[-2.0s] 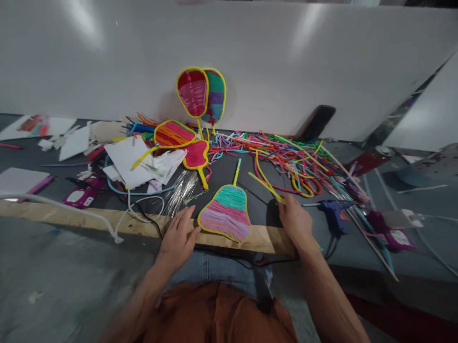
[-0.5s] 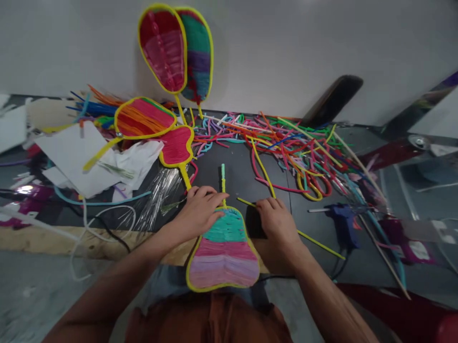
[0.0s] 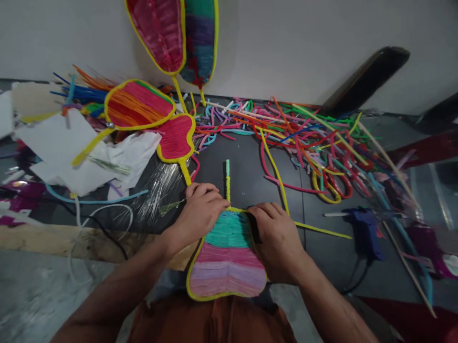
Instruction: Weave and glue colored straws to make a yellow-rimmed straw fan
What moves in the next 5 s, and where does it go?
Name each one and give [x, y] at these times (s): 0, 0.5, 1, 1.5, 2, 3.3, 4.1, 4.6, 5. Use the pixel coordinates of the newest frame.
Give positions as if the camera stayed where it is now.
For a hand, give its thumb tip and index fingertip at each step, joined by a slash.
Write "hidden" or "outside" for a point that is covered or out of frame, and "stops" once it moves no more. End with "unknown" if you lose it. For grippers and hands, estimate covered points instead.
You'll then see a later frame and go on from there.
teal and pink striped fan with yellow rim: [228, 253] [229, 253] [227, 253] [230, 254] [230, 252] [240, 238] stops
yellow pipe cleaner: [292, 223] [293, 222] [291, 219] [294, 226] [275, 242] [327, 326] [327, 337] [329, 342] [315, 335]
left hand: [223, 207]/[231, 207] [225, 208]/[230, 206] [224, 209]/[233, 210] [233, 212]/[234, 213] [235, 213]/[233, 214] [224, 277]/[233, 269] [232, 285]/[241, 286] [234, 282]/[239, 286] [232, 281]/[239, 283]
right hand: [254, 229]/[246, 213] [256, 218]/[245, 207] [255, 219]/[244, 209] [261, 226]/[255, 215] [285, 258]/[286, 256] [298, 313]/[294, 303] [283, 309]/[280, 301] [281, 310]/[278, 302] [276, 309]/[275, 297]

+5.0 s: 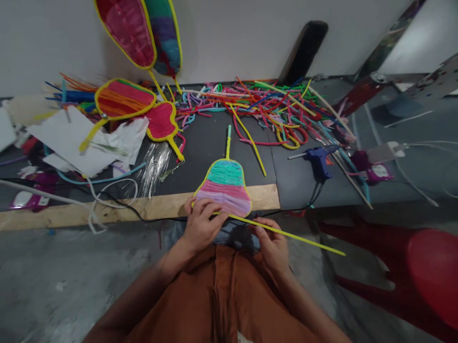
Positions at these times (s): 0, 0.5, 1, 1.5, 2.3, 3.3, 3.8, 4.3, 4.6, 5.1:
teal and pink striped fan with yellow rim: [225, 187] [223, 189] [210, 193] [171, 172] [208, 168] [212, 197] [216, 196] [226, 172] [223, 170] [220, 168]
yellow pipe cleaner: [285, 233] [289, 179] [254, 190] [287, 184] [318, 187] [318, 166] [331, 181] [328, 188] [322, 189] [313, 172]
left hand: [222, 216]/[228, 216] [205, 213]/[201, 192] [187, 205]/[180, 179] [135, 149]/[137, 130] [204, 180]/[193, 152] [178, 204]/[189, 177] [178, 198]/[191, 175] [224, 188]/[229, 168] [222, 202]/[235, 188] [222, 196]/[229, 189]
right hand: [257, 226]/[257, 222] [271, 205]/[270, 200] [242, 215]/[239, 212] [268, 210]/[265, 202] [308, 209]/[299, 208] [297, 188]/[283, 192] [296, 190]/[283, 194] [293, 197]/[281, 200] [286, 194]/[277, 197] [266, 182]/[263, 187]

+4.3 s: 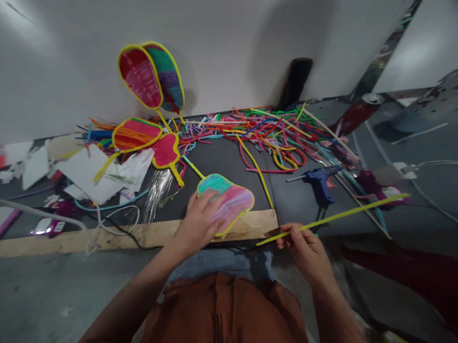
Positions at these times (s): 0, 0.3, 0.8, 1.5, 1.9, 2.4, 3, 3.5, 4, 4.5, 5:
teal and pink striped fan with yellow rim: [223, 199] [221, 195] [218, 194] [218, 194] [215, 193] [208, 196] stops
yellow pipe cleaner: [331, 218] [323, 219] [309, 201] [294, 192] [270, 204] [265, 222] [264, 223] [264, 224] [268, 223] [269, 223] [281, 220]
left hand: [221, 215]/[225, 196] [220, 229]/[233, 214] [219, 223]/[227, 216] [220, 225]/[231, 218] [215, 223]/[224, 218] [203, 224]/[212, 221] [207, 229]/[215, 223] [206, 224]/[208, 216] [208, 216]/[203, 199] [196, 224]/[195, 195] [218, 203]/[232, 195]
right hand: [292, 227]/[282, 229] [284, 225]/[276, 226] [261, 211]/[261, 214] [252, 206]/[252, 208] [244, 218]/[240, 216] [240, 223]/[233, 223] [236, 223]/[228, 223] [235, 222]/[229, 223] [233, 223]/[227, 222] [234, 221]/[227, 220] [258, 216]/[245, 215]

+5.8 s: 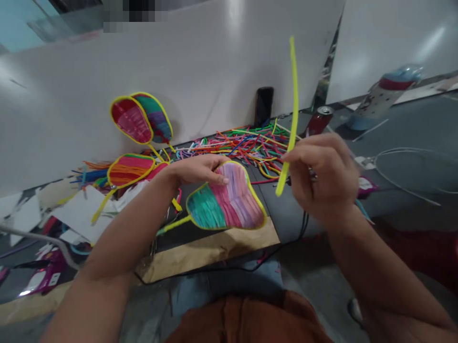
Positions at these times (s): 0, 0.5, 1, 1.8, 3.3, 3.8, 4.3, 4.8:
teal and pink striped fan with yellow rim: [225, 198] [221, 228] [220, 228] [237, 201] [224, 228] stops
yellow pipe cleaner: [295, 119] [217, 165] [189, 203] [175, 208] [176, 217] [176, 220] [177, 218] [179, 216]
left hand: [231, 189]/[235, 183] [214, 209]/[213, 202] [212, 196]/[216, 194] [198, 190]/[202, 188] [211, 206]/[213, 214] [212, 208]/[215, 218] [211, 207]/[214, 210] [211, 212]/[215, 214]
right hand: [290, 161]/[279, 163] [233, 186]/[228, 185] [229, 199]/[230, 190] [238, 170]/[235, 170] [220, 201]/[214, 202] [221, 194]/[213, 195] [220, 202]/[215, 204] [222, 202]/[215, 205]

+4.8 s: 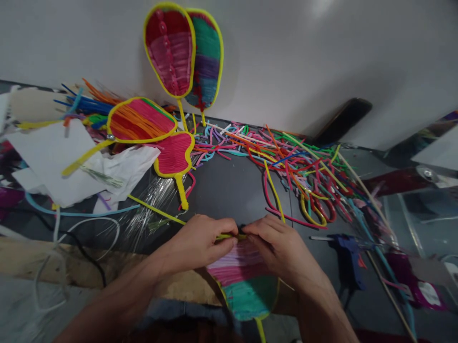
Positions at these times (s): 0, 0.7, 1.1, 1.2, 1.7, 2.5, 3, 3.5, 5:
teal and pink striped fan with yellow rim: [245, 277] [257, 314] outside outside [236, 329] [235, 314] [238, 304] outside [238, 264]
yellow pipe cleaner: [185, 223] [192, 272] [189, 319] [187, 313] [191, 274] [188, 255] [190, 239] outside [187, 211]
left hand: [232, 241]/[234, 243] [242, 302]/[255, 294] outside/[242, 335] outside/[240, 329] [226, 299]/[234, 287] [225, 278]/[232, 274] [233, 259]/[236, 259] outside [222, 224]/[233, 221]
right hand: [252, 235]/[241, 233] [293, 280]/[287, 257] outside/[282, 332] outside/[274, 338] [260, 305]/[245, 300] [262, 285]/[244, 276] [257, 272]/[247, 262] outside [338, 255]/[347, 237]

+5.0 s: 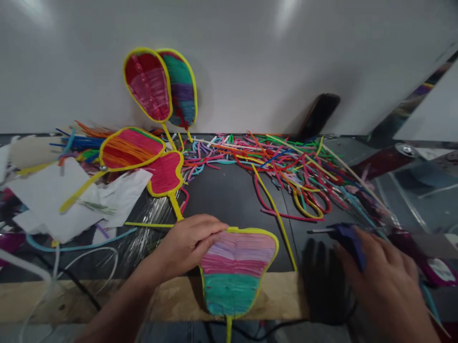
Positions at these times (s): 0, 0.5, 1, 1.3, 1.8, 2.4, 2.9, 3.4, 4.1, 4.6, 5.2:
teal and pink striped fan with yellow rim: [235, 272] [238, 277] [243, 293] [245, 294] [238, 293] [242, 292] [237, 296] [234, 295] stops
yellow pipe cleaner: [179, 227] [181, 229] [186, 244] [189, 248] [185, 246] [187, 247] [180, 253] [177, 255] [172, 251] [173, 252] [172, 254]
blue hot glue gun: [348, 239] [356, 238] [374, 231] [325, 242] [299, 254] [302, 245] [295, 250] [293, 248] [293, 249] [292, 249] [290, 246]
left hand: [215, 233]/[226, 229] [217, 239]/[229, 235] [209, 260]/[232, 263] [209, 266]/[234, 270] [209, 266]/[227, 266] [218, 263]/[231, 259] [214, 256]/[226, 257] [205, 254]/[227, 255] [204, 255]/[222, 259] [208, 267]/[223, 261] [208, 266]/[222, 254]
right hand: [336, 246]/[343, 226] [360, 250]/[369, 232] [362, 251]/[347, 245] [316, 259]/[302, 253] [280, 277]/[277, 246] [314, 264]/[284, 243] [277, 275]/[272, 243] [275, 273]/[272, 243] [274, 274]/[271, 242] [274, 272]/[272, 243] [297, 269]/[273, 245]

